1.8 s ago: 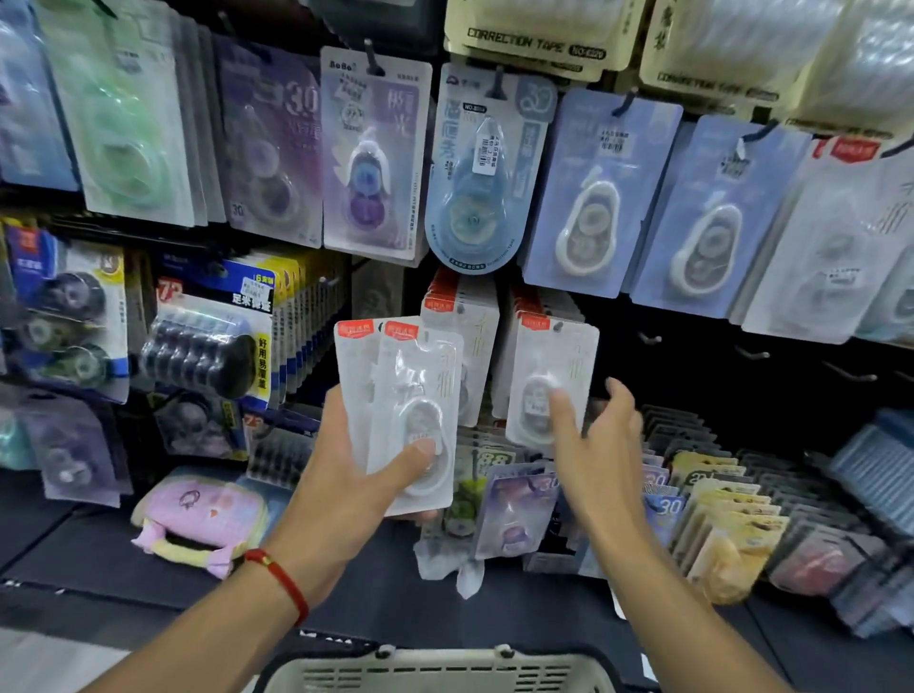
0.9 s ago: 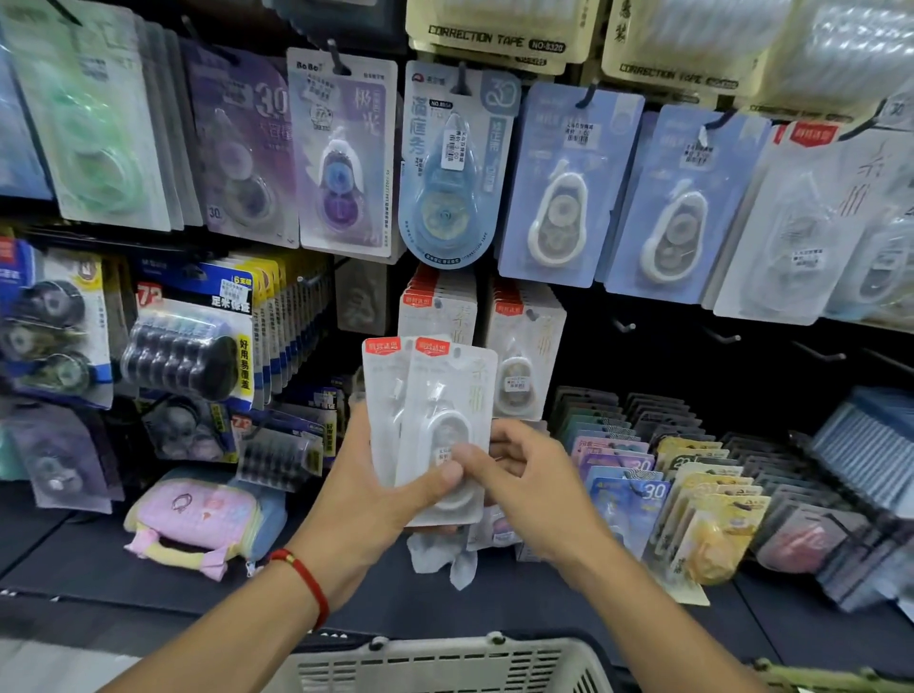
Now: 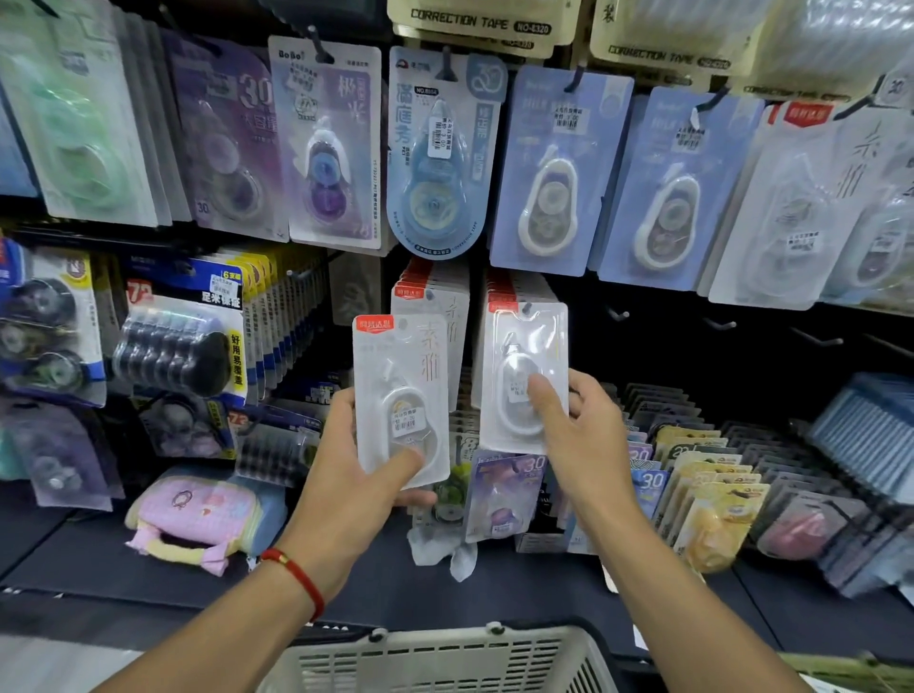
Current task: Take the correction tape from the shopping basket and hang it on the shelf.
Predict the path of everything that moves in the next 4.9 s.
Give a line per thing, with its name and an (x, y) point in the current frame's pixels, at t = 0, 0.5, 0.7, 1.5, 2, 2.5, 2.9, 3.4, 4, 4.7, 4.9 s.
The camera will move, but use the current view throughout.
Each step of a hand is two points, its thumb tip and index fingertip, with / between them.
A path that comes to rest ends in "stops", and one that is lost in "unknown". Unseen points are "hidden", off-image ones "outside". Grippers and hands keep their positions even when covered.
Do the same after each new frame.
white correction tape pack: (523, 376) (516, 344) stops
white correction tape pack: (401, 399) (525, 410) (611, 393) (618, 382) (598, 362) stops
left hand: (420, 449)/(398, 396) (510, 472)/(500, 413) (517, 473)/(538, 402) (498, 465)/(534, 403) (378, 659)/(415, 647) outside outside outside outside outside outside
right hand: (538, 372)/(545, 366) (550, 425)/(547, 416) (639, 404)/(635, 394) (657, 383)/(648, 381) (537, 658)/(528, 645) outside outside outside outside outside outside

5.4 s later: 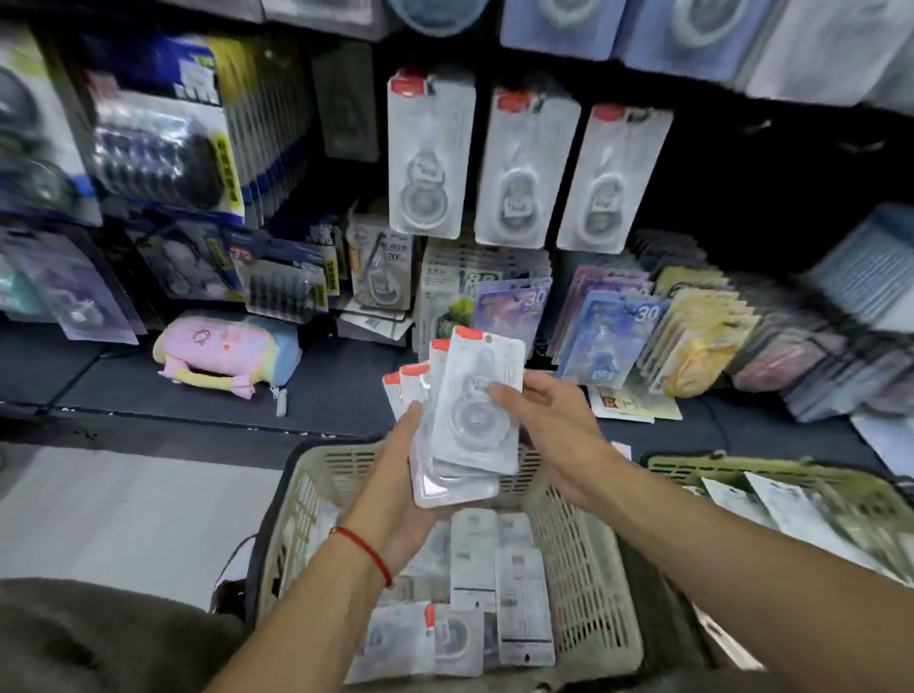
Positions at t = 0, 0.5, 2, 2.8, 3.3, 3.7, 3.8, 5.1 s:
white correction tape pack: (396, 397) (443, 221) (401, 189) (414, 188) (443, 205) (466, 242) stops
white correction tape pack: (416, 400) (481, 199) (452, 212) (463, 222) (499, 235) (635, 184) (631, 186) (598, 139)
white correction tape pack: (437, 386) hidden (545, 148) (631, 166) (599, 64) (599, 64) (599, 64) hidden
white correction tape pack: (478, 400) (522, 245) (631, 149) (631, 149) hidden hidden hidden hidden
left hand: (431, 400)/(465, 406) (486, 235)/(508, 265) (474, 246)/(450, 216) (475, 256)/(455, 219) (493, 257)/(476, 228) (478, 291)/(469, 233) (476, 293)/(467, 233) (457, 283)/(459, 238)
right hand: (490, 390)/(488, 377) (534, 243)/(537, 250) (551, 240)/(564, 222) (645, 203)/(665, 199) (511, 269)/(516, 258) (645, 197)/(647, 196) (649, 193)/(647, 194) (586, 211)/(583, 160)

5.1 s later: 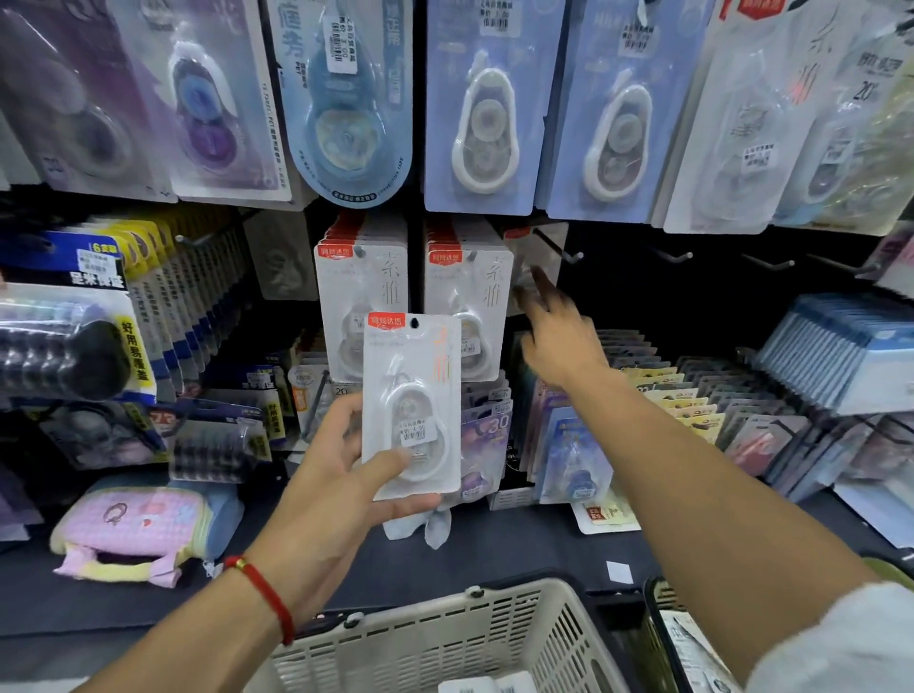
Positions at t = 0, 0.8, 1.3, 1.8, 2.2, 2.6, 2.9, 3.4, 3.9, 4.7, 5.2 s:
white correction tape pack: (411, 404) (580, 329) (561, 310) (537, 263) stops
white correction tape pack: hidden hidden hidden hidden hidden hidden outside (447, 634) outside outside outside
left hand: (408, 450)/(404, 402) (539, 433)/(529, 360) (459, 409)/(492, 342) (384, 575)/(420, 548) outside outside outside outside outside outside outside
right hand: (535, 334)/(523, 286) (600, 342)/(590, 335) (577, 327)/(594, 313) (552, 403)/(541, 406) outside outside outside (469, 628)/(460, 596) outside outside outside

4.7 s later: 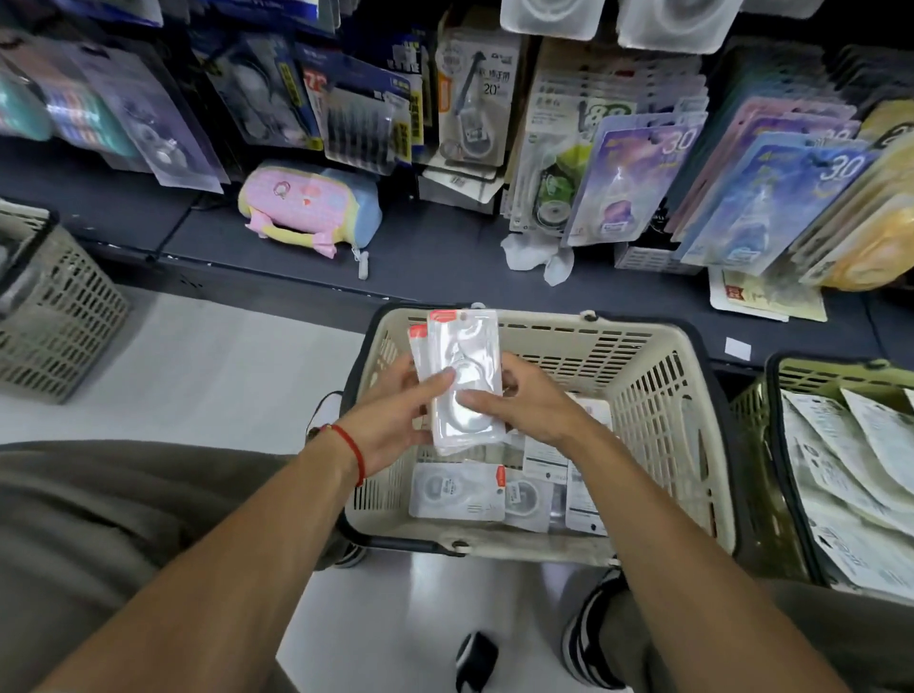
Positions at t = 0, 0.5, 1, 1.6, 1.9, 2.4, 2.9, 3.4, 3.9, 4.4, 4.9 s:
white correction tape pack: (420, 357) (405, 386) (447, 386) (394, 395) (384, 373) (441, 212) outside outside outside hidden hidden
white correction tape pack: (466, 379) (431, 419) (458, 410) (406, 411) (399, 390) (455, 230) outside outside outside (558, 16) (562, 24)
white correction tape pack: (457, 490) (457, 490) (494, 430) (436, 432) (431, 413) (486, 256) outside outside (665, 8) outside outside
white correction tape pack: hidden hidden hidden (492, 500) (496, 443) (563, 244) outside outside outside stops
left hand: (453, 368)/(452, 349) (436, 426)/(422, 383) (467, 419)/(467, 368) (444, 439)/(409, 386) (441, 420)/(404, 369) (509, 262)/(491, 230) outside outside (658, 33)/outside (609, 54)/outside (620, 61)/outside
right hand: (456, 394)/(464, 363) (483, 480)/(485, 463) (496, 389)/(493, 382) (503, 504)/(497, 463) (489, 462)/(501, 437) (562, 231)/(562, 239) outside outside (679, 68)/(659, 93) outside outside

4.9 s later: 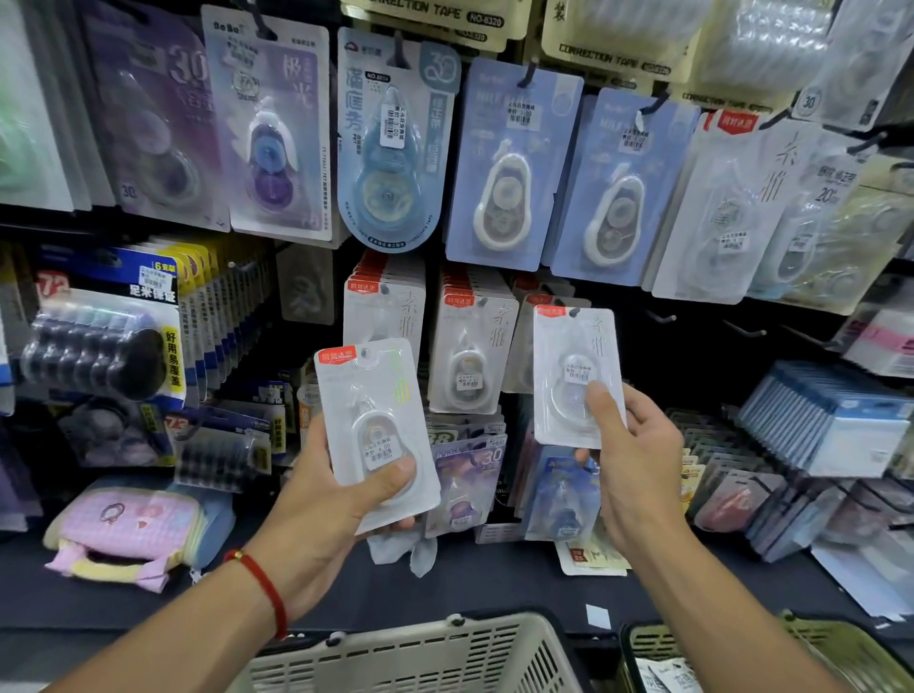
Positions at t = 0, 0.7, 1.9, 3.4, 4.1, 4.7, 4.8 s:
white correction tape pack: hidden (365, 410) (394, 433) (571, 379) (551, 335) (542, 333) (542, 333)
white correction tape pack: (377, 434) (421, 437) (553, 349) (527, 321) hidden hidden hidden
white correction tape pack: (577, 377) (549, 359) hidden hidden hidden hidden hidden
left hand: (417, 467)/(378, 404) (443, 483)/(408, 414) (409, 463)/(391, 409) (481, 489)/(498, 424) (436, 448)/(466, 368) (373, 529)/(409, 494) (354, 605)/(390, 579)
right hand: (596, 383)/(590, 380) (449, 470)/(452, 466) (552, 410)/(554, 367) (580, 395)/(576, 388) (540, 389)/(540, 342) (543, 411)/(535, 391) (531, 472)/(533, 468)

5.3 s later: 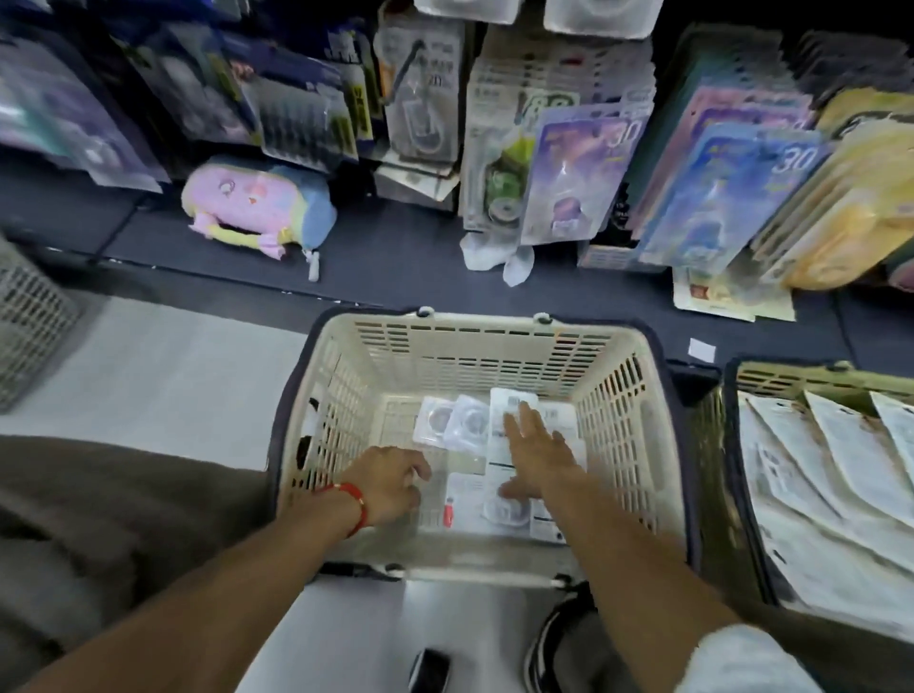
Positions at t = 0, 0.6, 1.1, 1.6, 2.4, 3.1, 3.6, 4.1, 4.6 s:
white correction tape pack: (510, 426) (457, 424) (425, 448) (389, 425) (384, 410) (456, 257) (577, 3) outside outside
white correction tape pack: hidden hidden (502, 411) (432, 443) (420, 425) (506, 249) outside outside outside
white correction tape pack: (554, 507) (554, 507) (554, 507) (554, 507) (543, 460) (604, 289) outside outside outside
left hand: (409, 493)/(423, 479) (461, 444)/(461, 428) (426, 426)/(441, 443) (441, 459)/(435, 440) (425, 454)/(411, 419) (564, 310)/(572, 257) (699, 60)/(686, 30) (559, 8)/outside outside
right hand: (505, 492)/(510, 411) (486, 393)/(488, 396) (531, 412)/(524, 389) (484, 446)/(478, 430) (562, 427)/(554, 424) (536, 219)/(543, 190) (721, 3)/outside outside outside

